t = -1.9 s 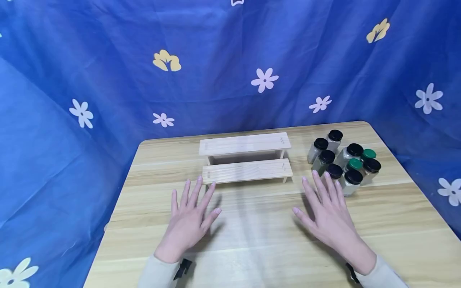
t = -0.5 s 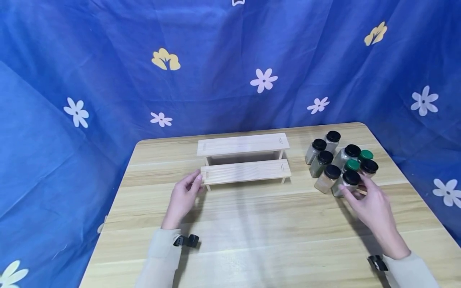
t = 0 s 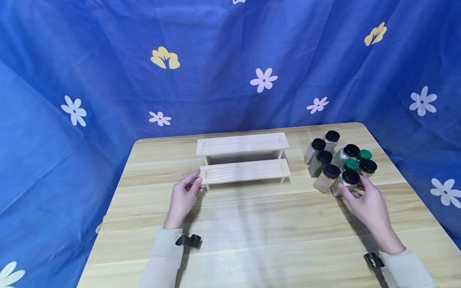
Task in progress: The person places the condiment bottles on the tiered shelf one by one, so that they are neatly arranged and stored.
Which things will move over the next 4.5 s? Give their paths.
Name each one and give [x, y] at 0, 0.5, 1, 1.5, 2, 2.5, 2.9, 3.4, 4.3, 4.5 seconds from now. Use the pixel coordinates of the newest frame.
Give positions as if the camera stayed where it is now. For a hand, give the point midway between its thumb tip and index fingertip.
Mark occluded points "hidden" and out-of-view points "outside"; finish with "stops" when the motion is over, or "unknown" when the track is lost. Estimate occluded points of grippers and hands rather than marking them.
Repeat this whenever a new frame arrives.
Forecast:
black-lidded jar of pale greenish seasoning: [346, 183] [358, 177] [353, 158] [285, 143] [234, 137] [212, 137] stops
right hand: [334, 183] [350, 179] [344, 158] [276, 141] [221, 135] [197, 134] [194, 135] [227, 139] [318, 154] [323, 163]

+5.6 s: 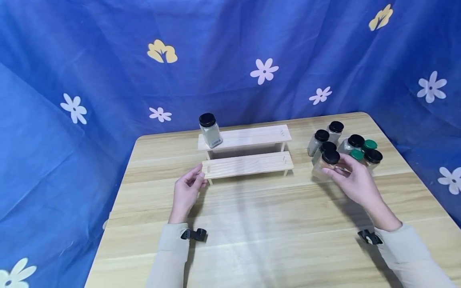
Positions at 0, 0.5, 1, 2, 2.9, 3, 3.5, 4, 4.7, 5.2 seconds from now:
black-lidded jar of tan powder: [326, 164] [299, 142] [257, 126] [229, 129] stops
black-lidded jar of dark brown spice: [371, 159] [371, 159] [371, 159] [371, 159] [371, 159] [371, 159] [371, 159] [371, 159] [370, 162] [390, 145]
right hand: [315, 164] [288, 143] [245, 125] [218, 124] [291, 134] [302, 136] [354, 146] [365, 158] [360, 163] [381, 145]

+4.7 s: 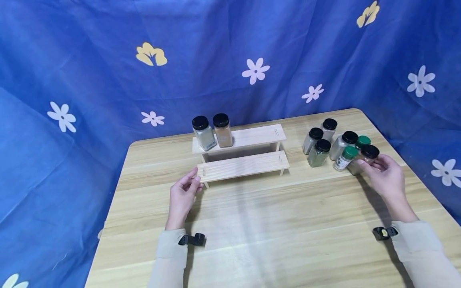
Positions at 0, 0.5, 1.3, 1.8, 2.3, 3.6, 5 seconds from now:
black-lidded jar of dark brown spice: [364, 158] [383, 141] [299, 128] [258, 126] [244, 127] stops
right hand: [355, 160] [374, 140] [287, 127] [246, 123] [231, 123] [334, 125] [356, 145]

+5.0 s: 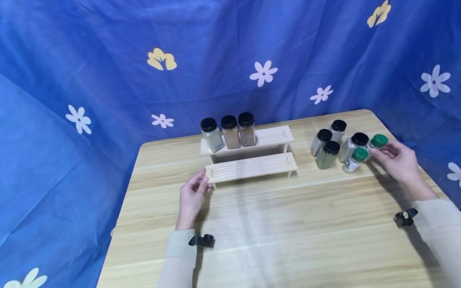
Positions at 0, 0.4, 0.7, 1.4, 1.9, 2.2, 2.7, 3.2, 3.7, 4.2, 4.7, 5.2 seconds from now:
small green-capped spice bottle: [375, 145] [387, 125] [370, 115] [280, 115] [266, 125] stops
black-lidded jar of green herbs: [328, 154] [328, 154] [328, 154] [328, 154] [328, 154] [328, 154] [328, 154] [328, 154] [328, 154] [331, 157] [326, 157] [318, 139]
right hand: [365, 147] [376, 125] [359, 114] [268, 114] [254, 123] [252, 126] [257, 125] [298, 128] [319, 141] [314, 151] [312, 152] [305, 134]

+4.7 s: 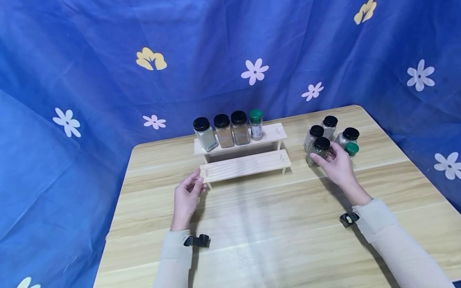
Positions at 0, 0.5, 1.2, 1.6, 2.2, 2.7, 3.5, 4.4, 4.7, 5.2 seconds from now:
black-lidded jar of green herbs: [318, 151] [309, 133] [281, 120] [274, 121] stops
small green-capped spice bottle: [351, 150] [351, 150] [351, 150] [351, 150] [351, 150] [351, 150] [347, 155] [330, 152] [307, 151] [255, 156]
right hand: [305, 148] [297, 131] [269, 117] [260, 118] [271, 119] [319, 128] [339, 151] [322, 148] [297, 147] [244, 153]

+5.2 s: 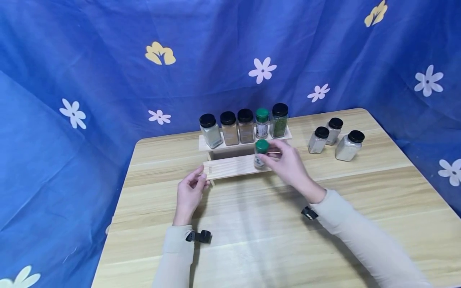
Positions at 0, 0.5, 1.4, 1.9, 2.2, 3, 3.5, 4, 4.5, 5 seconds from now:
small green-capped spice bottle: [261, 154] [228, 159] [217, 160] stops
black-lidded jar of white seasoning: [350, 146] [350, 146] [350, 146] [350, 146] [350, 146] [350, 146] [349, 144] [346, 147] [331, 147] [305, 149]
right hand: [249, 151] [213, 156] [210, 156] [251, 145] [291, 139] [343, 135] [336, 148] [336, 150] [322, 150] [297, 149]

